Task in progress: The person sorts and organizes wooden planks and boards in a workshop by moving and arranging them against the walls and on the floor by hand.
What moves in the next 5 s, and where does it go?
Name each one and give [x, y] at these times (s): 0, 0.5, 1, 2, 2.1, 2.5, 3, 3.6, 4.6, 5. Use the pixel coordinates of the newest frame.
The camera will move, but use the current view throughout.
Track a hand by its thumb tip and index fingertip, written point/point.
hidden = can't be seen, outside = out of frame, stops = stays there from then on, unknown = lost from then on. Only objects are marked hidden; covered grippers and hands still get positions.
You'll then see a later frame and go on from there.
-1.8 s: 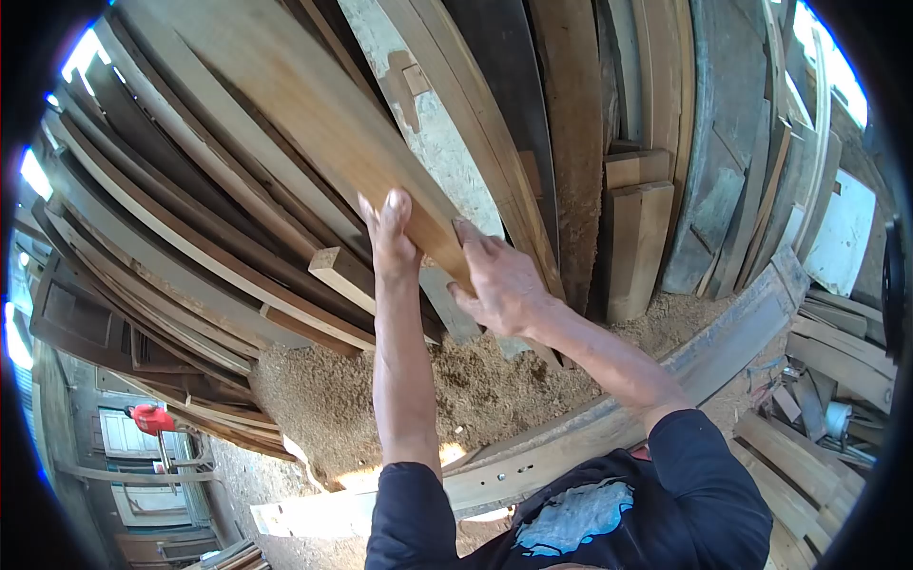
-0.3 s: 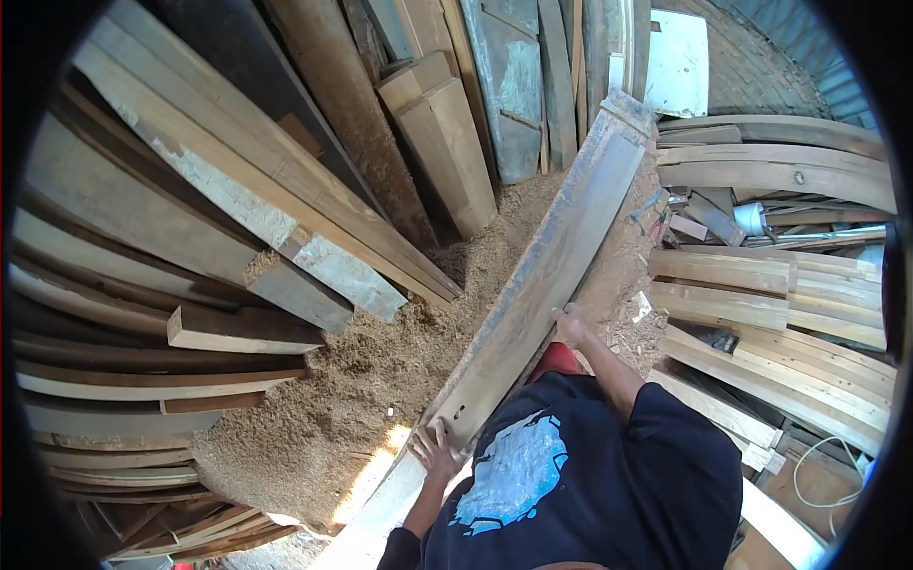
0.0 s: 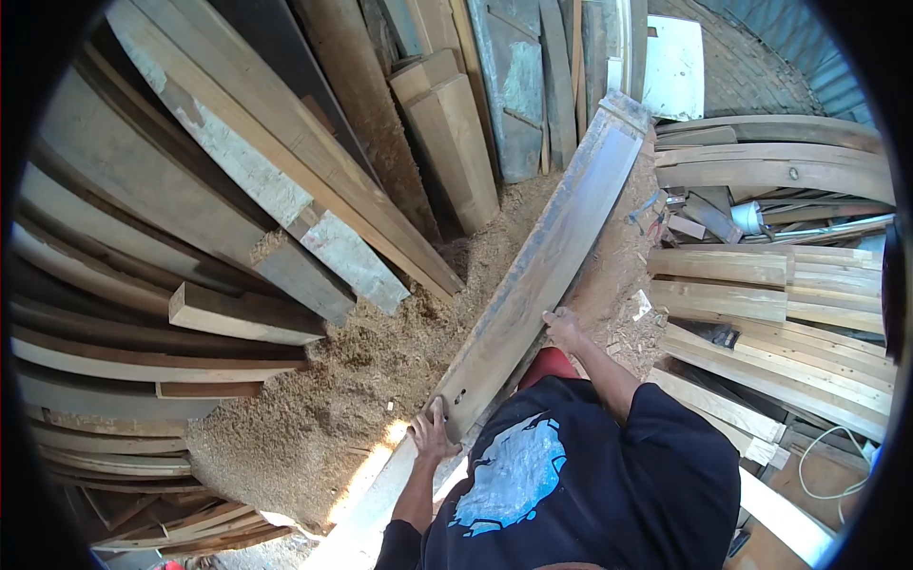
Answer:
long pale wooden plank with holes: [494, 351] [482, 362] [474, 387] hidden hidden outside [147, 358] [89, 194] [186, 115] [212, 126]
left hand: [459, 448]/[438, 399] [451, 449]/[434, 398] [389, 457]/[374, 451] [236, 477]/[266, 461] [221, 460]/[267, 435] [175, 423]/[205, 323] [210, 325]/[242, 257] [252, 261]/[240, 242] [273, 153]/[222, 157] [278, 153]/[229, 158]
right hand: [543, 315]/[548, 315] [504, 339]/[503, 331] [530, 345]/[532, 332] unknown

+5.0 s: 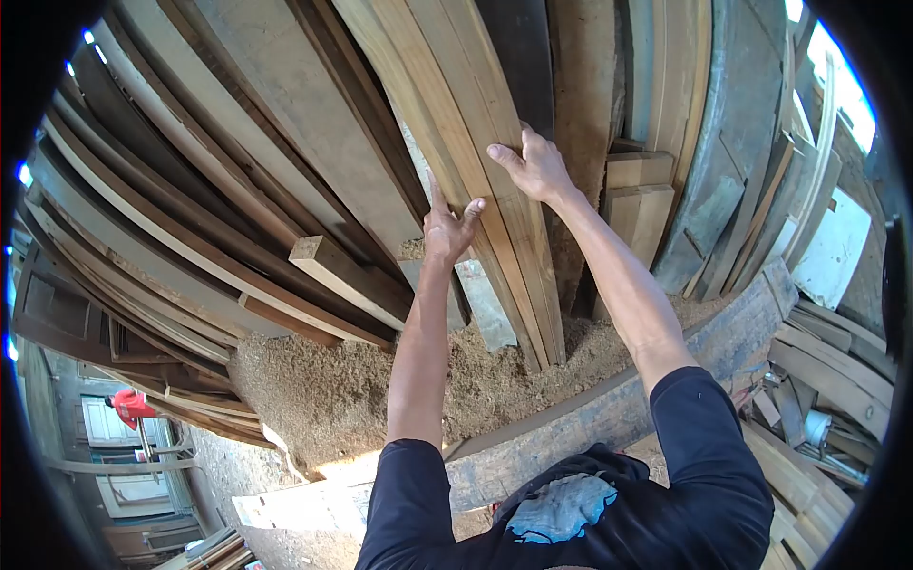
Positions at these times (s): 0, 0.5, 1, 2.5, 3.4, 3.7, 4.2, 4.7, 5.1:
long pale wooden plank with holes: [427, 128] [411, 103] [411, 103] hidden hidden hidden hidden hidden hidden
left hand: [486, 200]/[430, 169] [525, 387]/[503, 357] [531, 481]/[535, 470] [655, 565]/[653, 566] [719, 567]/[719, 564] outside outside unknown
right hand: [490, 148]/[514, 122] [576, 324]/[584, 316] [594, 456]/[595, 453] outside outside [567, 560]/[560, 558] outside outside unknown

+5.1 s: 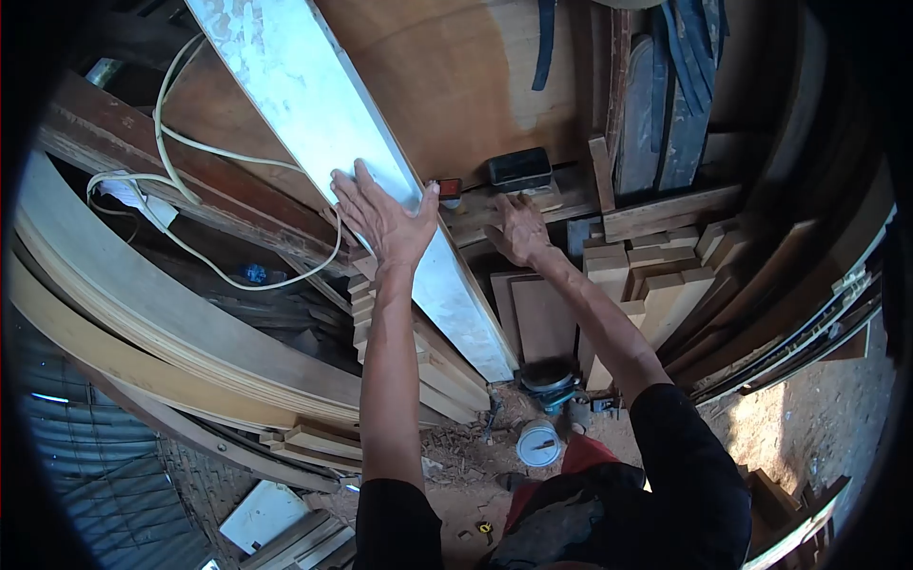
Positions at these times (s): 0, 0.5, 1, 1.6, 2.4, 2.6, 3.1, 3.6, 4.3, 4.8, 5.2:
clear plastic cup of coffee: [451, 204] [451, 204] [451, 204] [451, 204] [447, 193] [453, 190] [487, 181] [417, 492] outside outside outside
small red cigarette pack: [448, 188] [440, 186] [484, 159] hidden hidden hidden hidden hidden hidden hidden hidden
left hand: [430, 192]/[352, 166] [421, 177]/[359, 164] [415, 179]/[360, 161] [417, 177]/[360, 161] [415, 178]/[360, 163] [414, 180]/[359, 165] [417, 177]/[361, 167] [411, 183]/[359, 167] [415, 187]/[356, 169] stops
right hand: [490, 229]/[494, 204] [452, 197]/[449, 174] [502, 173]/[502, 154] [508, 182]/[509, 154] [445, 208]/[450, 172] [443, 201]/[449, 172] [479, 212]/[464, 119] unknown

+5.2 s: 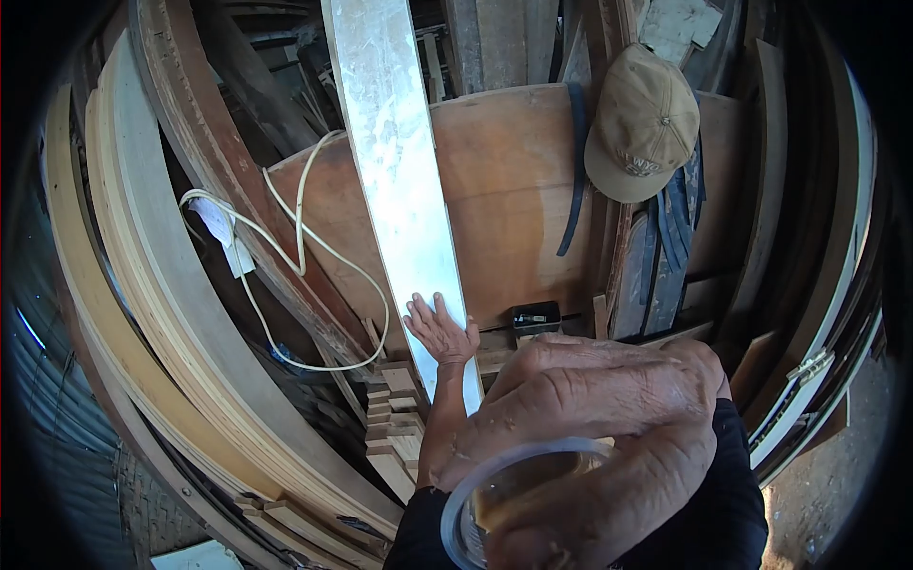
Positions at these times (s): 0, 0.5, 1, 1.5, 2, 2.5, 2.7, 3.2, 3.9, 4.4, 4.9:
clear plastic cup of coffee: [528, 499] [538, 455] [564, 468] [550, 461] [502, 463] [505, 477] [505, 460] [538, 270] [480, 318] stops
right hand: [500, 549]/[474, 499] [497, 545]/[471, 515] [525, 538]/[535, 528] [526, 566]/[529, 562] outside/[483, 565] outside outside/[492, 554] [540, 336]/[516, 252] [479, 335]/[484, 309] [487, 344]/[496, 314] [487, 340]/[485, 329]

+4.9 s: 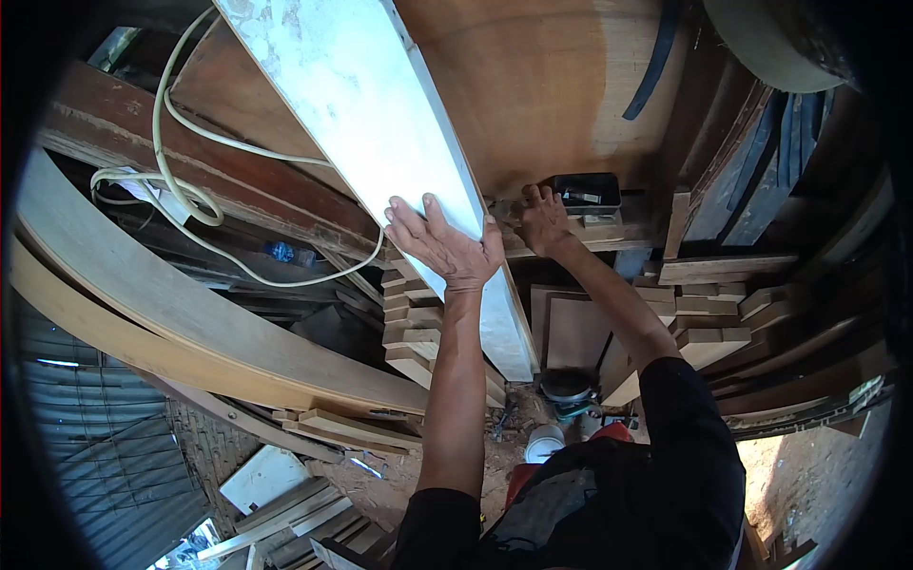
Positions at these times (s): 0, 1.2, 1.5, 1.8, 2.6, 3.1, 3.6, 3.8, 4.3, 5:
small red cigarette pack: hidden hidden hidden [532, 194] [514, 204] stops
left hand: [487, 216]/[425, 193] [491, 215]/[424, 192] [491, 216]/[424, 193] [491, 215]/[426, 192] [484, 216]/[421, 195] [490, 218]/[420, 193] [357, 319]/[354, 319] [336, 291]/[333, 291] [335, 262]/[333, 266] [335, 252]/[335, 256]
right hand: [519, 227]/[516, 211] [586, 205]/[590, 191] [588, 207]/[589, 187] [545, 215]/[549, 187] [525, 191]/[532, 166] [342, 131]/[323, 109] [332, 124]/[322, 99] [326, 127]/[314, 100] [329, 135]/[298, 112] [336, 132]/[337, 100]

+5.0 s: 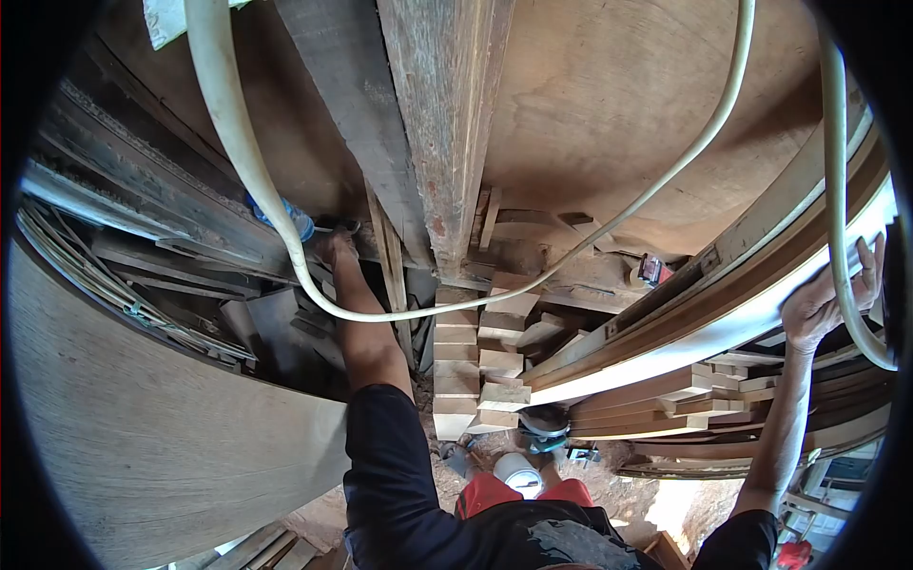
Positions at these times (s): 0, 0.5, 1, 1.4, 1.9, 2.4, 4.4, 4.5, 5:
small black keypad phone: [337, 228] [344, 250] [346, 254] [351, 249] [350, 244] [346, 233] hidden hidden hidden
left hand: [336, 225]/[332, 230] [349, 252]/[339, 244] [357, 255]/[342, 249] [365, 253]/[347, 247] [360, 248]/[349, 242] [353, 230]/[355, 230] outside outside [518, 560]/[515, 556]
right hand: [839, 259]/[858, 244] [838, 265]/[854, 238] [839, 259]/[849, 237] [836, 255]/[864, 240] [838, 258]/[859, 238] [836, 257]/[860, 244] [809, 302]/[843, 286] [809, 303]/[844, 287] [810, 345]/[842, 300]

